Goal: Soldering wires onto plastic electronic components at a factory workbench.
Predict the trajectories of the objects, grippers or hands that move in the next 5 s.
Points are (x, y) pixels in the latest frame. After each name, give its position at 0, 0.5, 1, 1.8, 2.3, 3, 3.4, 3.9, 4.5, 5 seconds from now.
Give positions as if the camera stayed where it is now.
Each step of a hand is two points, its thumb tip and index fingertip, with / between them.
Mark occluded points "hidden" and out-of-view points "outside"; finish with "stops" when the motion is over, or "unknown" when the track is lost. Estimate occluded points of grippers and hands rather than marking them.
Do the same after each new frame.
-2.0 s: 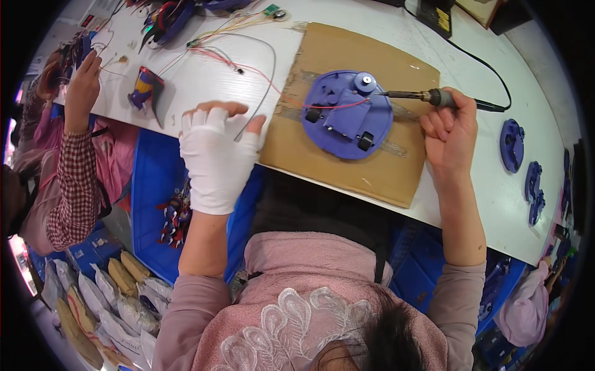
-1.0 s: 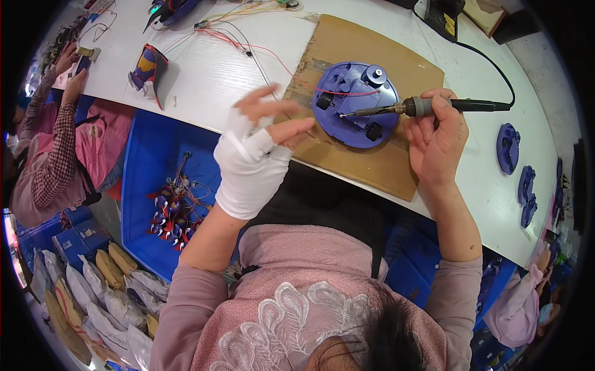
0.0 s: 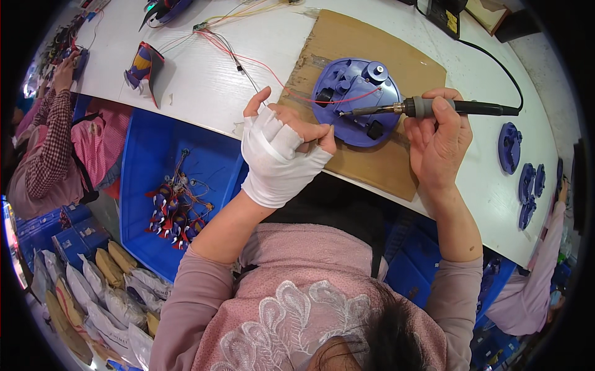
soldering iron: (418, 107) (417, 107) (416, 105) (446, 98) (473, 96) (468, 96) (465, 96) (460, 97) (472, 96) (410, 73)
purple round wheeled toy base: (357, 102) (357, 102) (357, 102) (357, 102) (372, 97) (260, 53) (290, 51) (124, 52) hidden hidden
colorful toy figure with wire harness: (145, 67) (145, 67) (145, 67) (145, 67) (145, 67) (144, 53) (272, 40) (119, 45) hidden hidden
left hand: (321, 129)/(322, 135) (320, 129)/(321, 133) (318, 126)/(318, 132) (324, 132)/(321, 129) (380, 131)/(388, 76) (163, 45)/(128, 54) (294, 66)/(256, 22) (135, 39)/(105, 48) (516, 148)/(549, 121) (513, 233)/(529, 216)
right hand: (442, 94)/(429, 95) (440, 96)/(427, 95) (440, 93)/(426, 93) (469, 92)/(451, 90) (493, 94)/(479, 93) (484, 93)/(473, 92) (479, 92)/(470, 94) (477, 94)/(465, 94) (444, 76)/(431, 85) (415, 61)/(402, 66)

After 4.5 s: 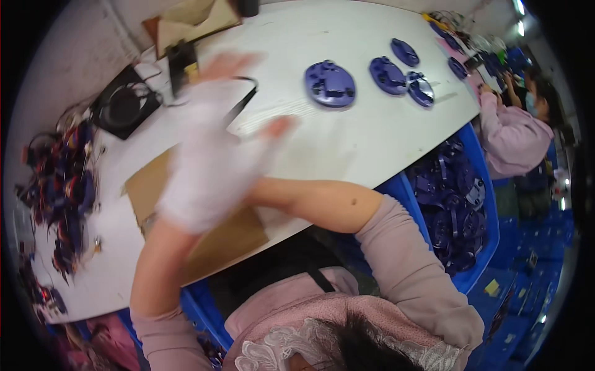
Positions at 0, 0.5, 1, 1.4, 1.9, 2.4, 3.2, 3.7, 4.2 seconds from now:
soldering iron: (228, 119) (188, 160) (177, 167) (182, 164) (195, 132) (206, 126) (202, 102) (204, 115) (196, 123)
purple round wheeled toy base: (330, 84) (330, 84) (265, 106) (217, 107) stops
purple round wheeled toy base: (388, 75) (378, 72) (324, 111) (285, 124) stops
purple round wheeled toy base: (420, 89) (414, 87) (378, 128) (362, 151) (176, 228) (177, 227) (165, 223) stops
colorful toy figure with wire harness: hidden hidden hidden hidden hidden hidden (235, 356) outside (52, 296)
left hand: (263, 123)/(254, 57) (416, 123)/(415, 91) (366, 171)/(360, 122) (360, 177)/(363, 131) (201, 247)/(139, 227) (191, 250)/(137, 234) (223, 346)/(215, 348) outside/(119, 348) (41, 295)/(36, 225)
right hand: (191, 145)/(195, 159) (178, 153)/(181, 162) (171, 167)/(176, 176) (173, 161)/(178, 177) (195, 117)/(201, 134) (210, 113)/(209, 125) (209, 95)/(216, 105) (206, 102)/(210, 115) (198, 109)/(199, 123)

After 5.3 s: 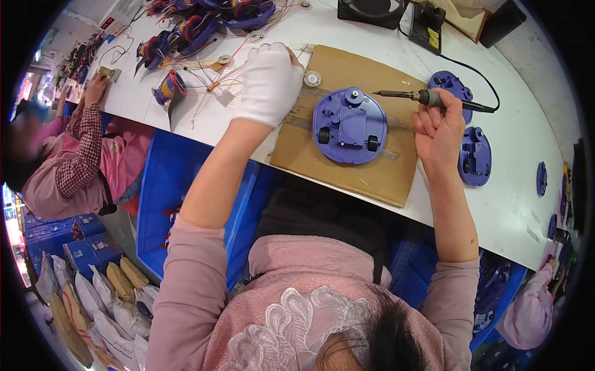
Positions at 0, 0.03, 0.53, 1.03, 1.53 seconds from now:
soldering iron: (430, 96) (429, 97) (412, 116) (405, 119) (405, 119)
left hand: (295, 64)/(286, 58) (296, 65)/(289, 57) (325, 151)/(321, 145) (328, 161)/(328, 168) (328, 162)/(327, 169)
right hand: (444, 91)/(435, 96) (444, 91)/(434, 96) (429, 103)/(418, 104) (422, 106)/(410, 107) (421, 105)/(409, 105)

